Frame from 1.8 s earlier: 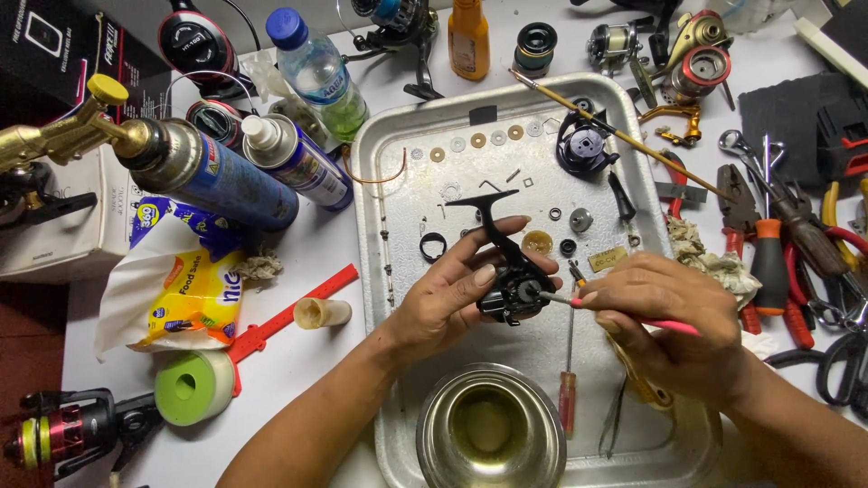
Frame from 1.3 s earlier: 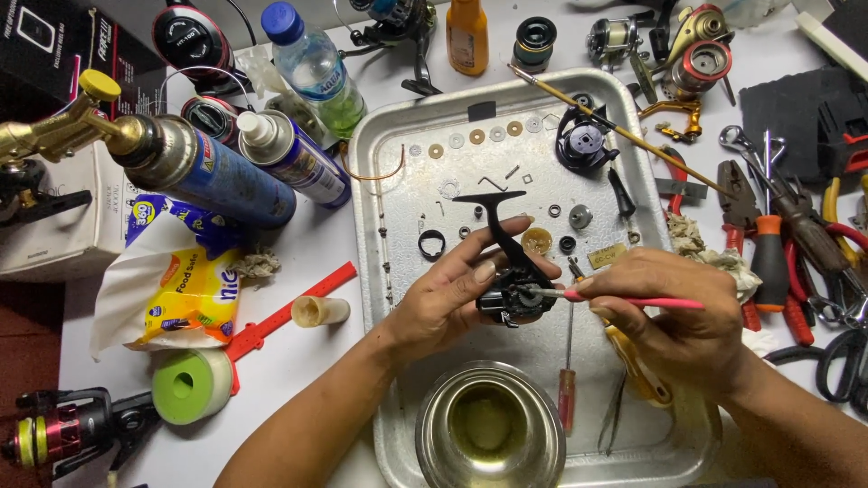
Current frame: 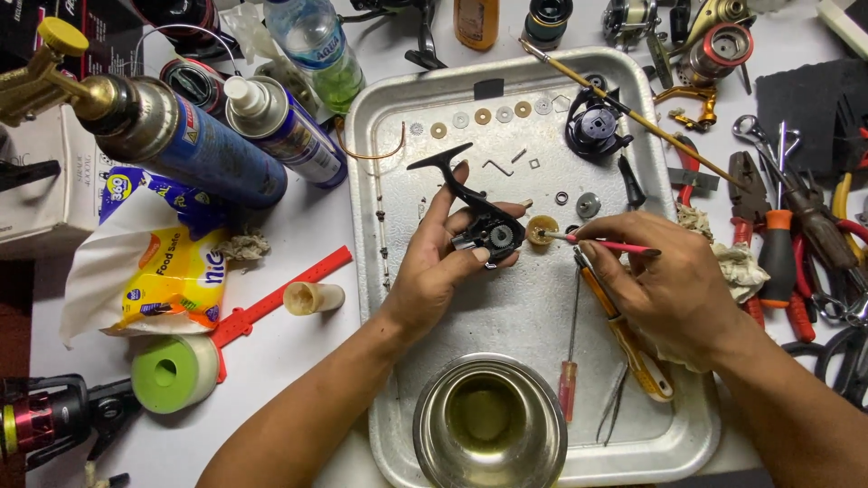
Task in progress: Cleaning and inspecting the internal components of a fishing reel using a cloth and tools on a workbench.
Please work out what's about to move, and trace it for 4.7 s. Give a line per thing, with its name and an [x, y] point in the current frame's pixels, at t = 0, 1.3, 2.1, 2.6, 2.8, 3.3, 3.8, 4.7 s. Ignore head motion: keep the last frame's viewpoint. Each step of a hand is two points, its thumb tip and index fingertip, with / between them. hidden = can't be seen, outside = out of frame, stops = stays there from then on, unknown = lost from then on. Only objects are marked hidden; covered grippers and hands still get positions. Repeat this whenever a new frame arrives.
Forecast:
black spinning reel body: [488, 225] [512, 247] [515, 252] stops
pink-handled small brush: [601, 244] [629, 275] [617, 282] [618, 286] [616, 286] [616, 287] [608, 295] [610, 296]
left hand: [485, 250]/[467, 163] [486, 290]/[498, 177] [492, 295]/[510, 184] [494, 293]/[507, 183] [493, 295]/[511, 186] [491, 292]/[512, 190] [497, 295]/[521, 196] [494, 295]/[517, 190]
right hand: [587, 253]/[580, 238] [611, 283]/[600, 263] [597, 286]/[584, 274] [596, 286]/[585, 277] [595, 286]/[582, 274] [589, 287]/[586, 279] [584, 301]/[579, 287] [586, 299]/[579, 288]

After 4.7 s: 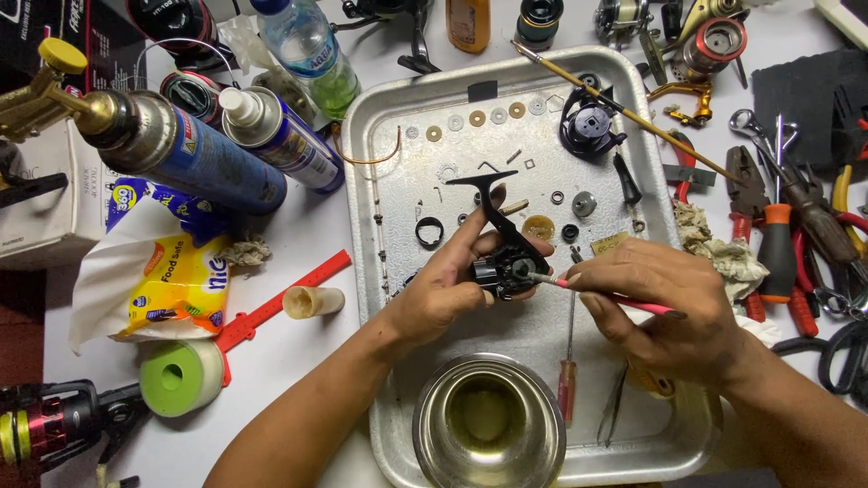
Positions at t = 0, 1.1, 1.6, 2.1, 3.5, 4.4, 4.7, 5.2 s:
black spinning reel body: [513, 256] [511, 255] [511, 255] [510, 255] [513, 257] [475, 217] [477, 218] [483, 224]
pink-handled small brush: [602, 294] [597, 293] [605, 295] [607, 293] [603, 295] [633, 238] [594, 242] [593, 245]
left hand: [488, 295]/[509, 191] [488, 295]/[507, 191] [485, 297]/[507, 192] [491, 296]/[508, 192] [491, 300]/[512, 195] [464, 257]/[438, 158] [464, 258]/[441, 160] [470, 265]/[448, 164]
right hand: [579, 298]/[571, 287] [573, 296]/[568, 284] [575, 295]/[575, 285] [580, 294]/[578, 279] [575, 300]/[577, 284] [617, 243]/[606, 232] [577, 251]/[574, 235] [576, 250]/[576, 236]

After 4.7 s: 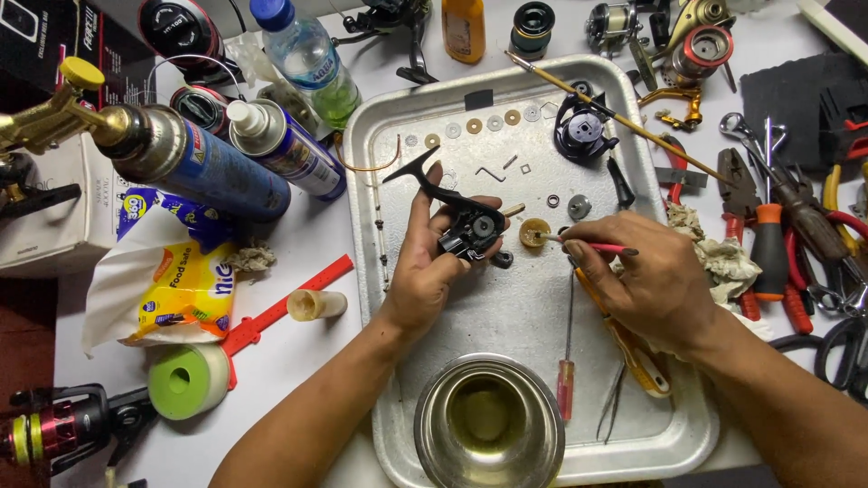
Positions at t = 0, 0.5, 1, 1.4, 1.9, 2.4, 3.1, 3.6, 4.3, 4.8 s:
black spinning reel body: [473, 221] [480, 226] [488, 232] [494, 239] [494, 241] [495, 242] [501, 248] [503, 252] stops
pink-handled small brush: [587, 243] [586, 245] [594, 272] [593, 274] [592, 271] [594, 277] [592, 284] [595, 283] [601, 288] [592, 296]
left hand: [462, 260]/[438, 166] [467, 266]/[446, 169] [475, 275]/[468, 177] [477, 284]/[476, 177] [479, 288]/[475, 177] [480, 286]/[474, 177] [488, 299]/[527, 230] [481, 295]/[487, 184] [478, 294]/[492, 184] [484, 296]/[495, 188]
right hand: [571, 251]/[568, 236] [570, 250]/[570, 237] [575, 280]/[567, 260] [577, 281]/[565, 261] [578, 275]/[561, 257] [572, 278]/[566, 262] [572, 284]/[561, 277] [579, 285]/[562, 275] [586, 291]/[572, 283] [576, 297]/[563, 290]

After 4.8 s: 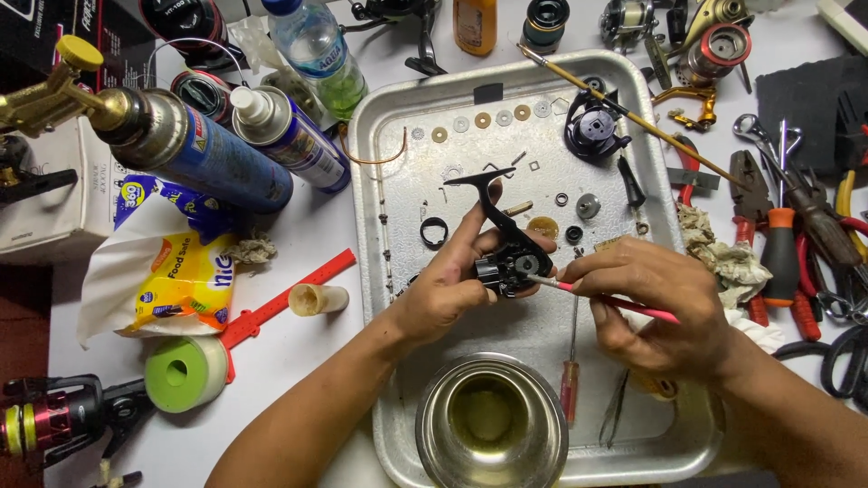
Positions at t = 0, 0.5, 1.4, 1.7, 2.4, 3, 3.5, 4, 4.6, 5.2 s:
black spinning reel body: [515, 253] [513, 248] [520, 258] [520, 257] [517, 252] [518, 253] [520, 255] [520, 262] [524, 271] [526, 274]
pink-handled small brush: [604, 298] [636, 284] [620, 288] [622, 286] [606, 311] [618, 304] [607, 300] [613, 292] [625, 282] [620, 276]
left hand: [491, 296]/[505, 185] [492, 293]/[499, 180] [499, 302]/[537, 224] [500, 302]/[533, 220] [499, 294]/[500, 183] [497, 297]/[500, 181] [499, 300]/[507, 187] [503, 309]/[520, 195] [498, 312]/[522, 194] [496, 313]/[522, 194]
right hand: [586, 299]/[573, 291] [618, 289]/[610, 271] [601, 290]/[591, 276] [605, 288]/[594, 271] [594, 311]/[581, 293] [601, 294]/[592, 289] [592, 297]/[579, 285] [604, 291]/[582, 286] [618, 290]/[592, 280] [616, 283]/[588, 282]

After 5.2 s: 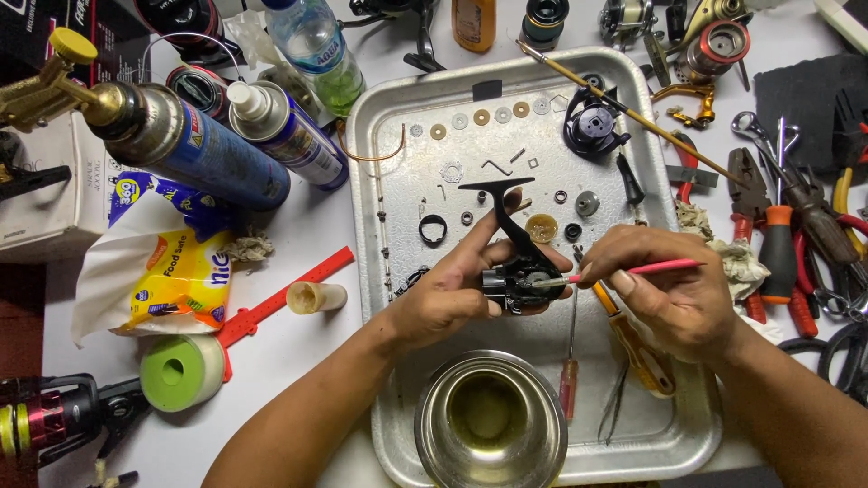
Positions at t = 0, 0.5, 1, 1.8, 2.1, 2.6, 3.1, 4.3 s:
black spinning reel body: [525, 271] [519, 258] [491, 226] [496, 232] [505, 241] [510, 248] stops
pink-handled small brush: [620, 274] [652, 261] [604, 232] [627, 237] [608, 277] [607, 279] [608, 282] [616, 283]
left hand: [495, 311]/[521, 191] [495, 299]/[509, 184] [481, 273]/[471, 167] [485, 279]/[479, 172] [491, 283]/[490, 174] [489, 290]/[496, 176] [491, 291]/[510, 191] [493, 292]/[502, 182]
right hand: [615, 280]/[587, 279] [649, 269]/[627, 267] [595, 237]/[590, 228] [618, 238]/[604, 234] [595, 283]/[584, 266] [594, 285]/[581, 271] [595, 285]/[581, 277] [604, 281]/[590, 270]

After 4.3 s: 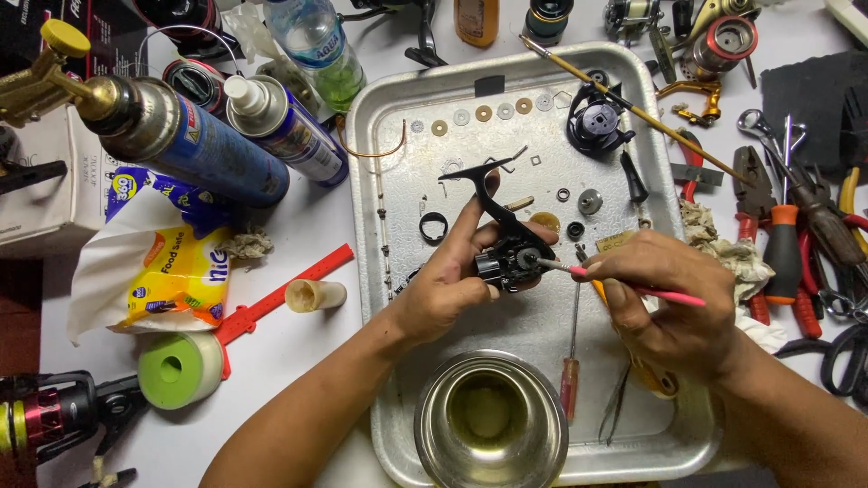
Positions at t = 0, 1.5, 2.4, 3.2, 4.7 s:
black spinning reel body: [515, 249] [518, 252] [522, 258] [527, 268] [527, 270]
pink-handled small brush: [620, 283] [625, 292] [610, 296] [623, 277] [649, 292]
left hand: [494, 292]/[504, 180] [494, 295]/[507, 182] [500, 301]/[530, 204] [501, 309]/[552, 247] [505, 311]/[528, 192]
right hand: [607, 281]/[593, 270] [608, 297]/[592, 284] [596, 300]/[580, 288] [608, 283]/[591, 272] [642, 297]/[617, 281]

